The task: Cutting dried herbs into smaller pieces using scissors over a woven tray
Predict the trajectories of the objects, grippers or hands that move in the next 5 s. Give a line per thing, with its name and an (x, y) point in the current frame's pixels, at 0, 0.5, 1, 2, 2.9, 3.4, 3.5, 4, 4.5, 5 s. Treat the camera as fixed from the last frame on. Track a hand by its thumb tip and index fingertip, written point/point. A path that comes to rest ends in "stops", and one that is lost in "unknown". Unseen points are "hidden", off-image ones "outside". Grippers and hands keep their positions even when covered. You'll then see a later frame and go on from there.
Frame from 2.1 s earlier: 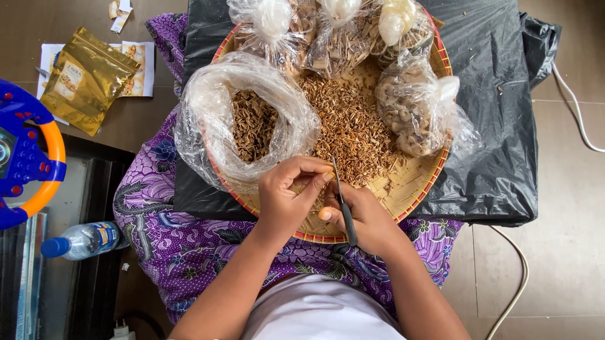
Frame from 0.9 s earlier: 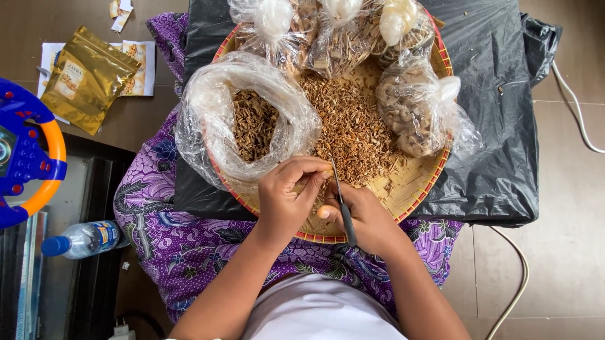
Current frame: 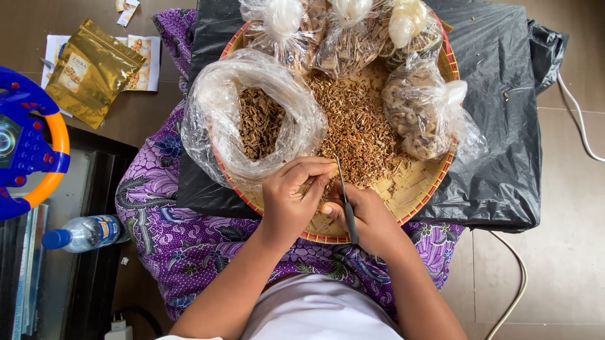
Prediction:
left hand: (329, 168)/(335, 167) (250, 122)/(261, 115) (288, 166)/(287, 152) (262, 133)/(262, 121) (326, 171)/(333, 169) (330, 176)/(330, 179) (332, 178)/(331, 181) (329, 172)/(330, 176) (329, 171)/(330, 172) (335, 177)/(332, 171)
right hand: (326, 206)/(337, 214) (321, 215)/(321, 194) (312, 221)/(315, 173) (314, 220)/(314, 182) (327, 218)/(326, 183) (319, 220)/(328, 200) (321, 216)/(330, 208) (317, 211)/(339, 215) (319, 208)/(338, 213) (314, 217)/(336, 213)

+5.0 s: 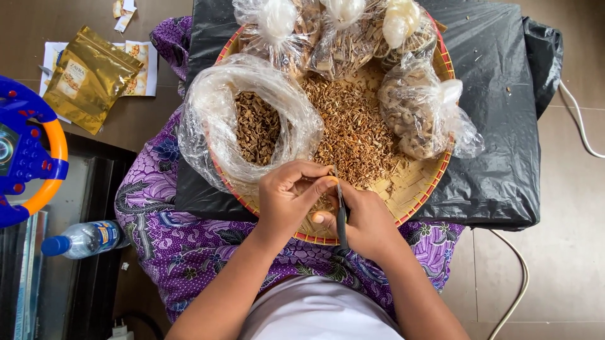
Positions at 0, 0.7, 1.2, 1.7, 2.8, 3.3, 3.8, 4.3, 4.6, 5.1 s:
right hand: (312, 218)/(334, 213) (312, 215)/(332, 212) (311, 222)/(333, 212) (310, 221)/(331, 204) (310, 213)/(332, 213) (316, 209)/(333, 212) (314, 218)/(333, 210) (310, 218)/(328, 206) (313, 219)/(328, 202) (313, 223)/(331, 206)

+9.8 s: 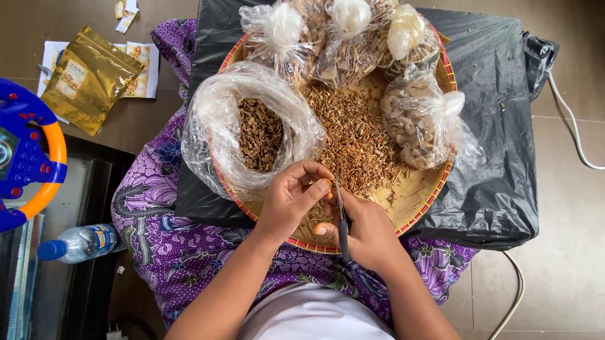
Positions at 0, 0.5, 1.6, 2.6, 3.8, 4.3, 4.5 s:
left hand: (327, 184)/(331, 179) (327, 185)/(331, 180) (326, 183)/(328, 177) (326, 185)/(329, 180) (336, 194)/(334, 180) stops

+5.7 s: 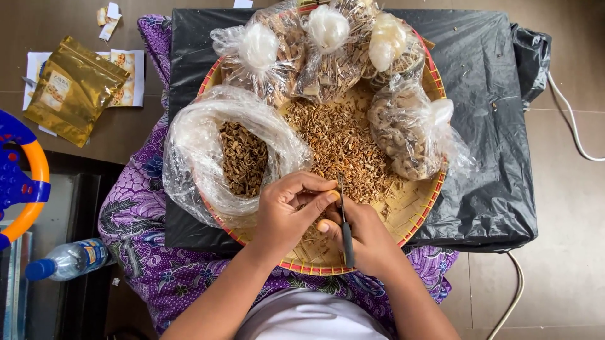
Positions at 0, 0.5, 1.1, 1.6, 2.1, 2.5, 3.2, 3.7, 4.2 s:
black-handled scissors: (345, 225) (344, 221) (347, 222) (347, 223) (345, 221) (344, 221) (344, 234) stops
small dried herb piece: hidden hidden hidden hidden (245, 147) (243, 155) (334, 200) stops
left hand: (334, 199)/(333, 191) (332, 191)/(331, 183) (217, 155)/(225, 129) (234, 143)/(238, 140) (237, 149)/(238, 150) (239, 159)/(245, 156) (331, 203)/(333, 193) (334, 211)/(333, 196) (331, 209)/(333, 192)
right hand: (318, 225)/(330, 224) (319, 223)/(335, 231) (320, 226)/(336, 224) (321, 227)/(334, 222) (321, 225)/(331, 219) (318, 227)/(330, 220) (322, 254)/(328, 236) (325, 246)/(340, 244) (324, 246)/(339, 242)

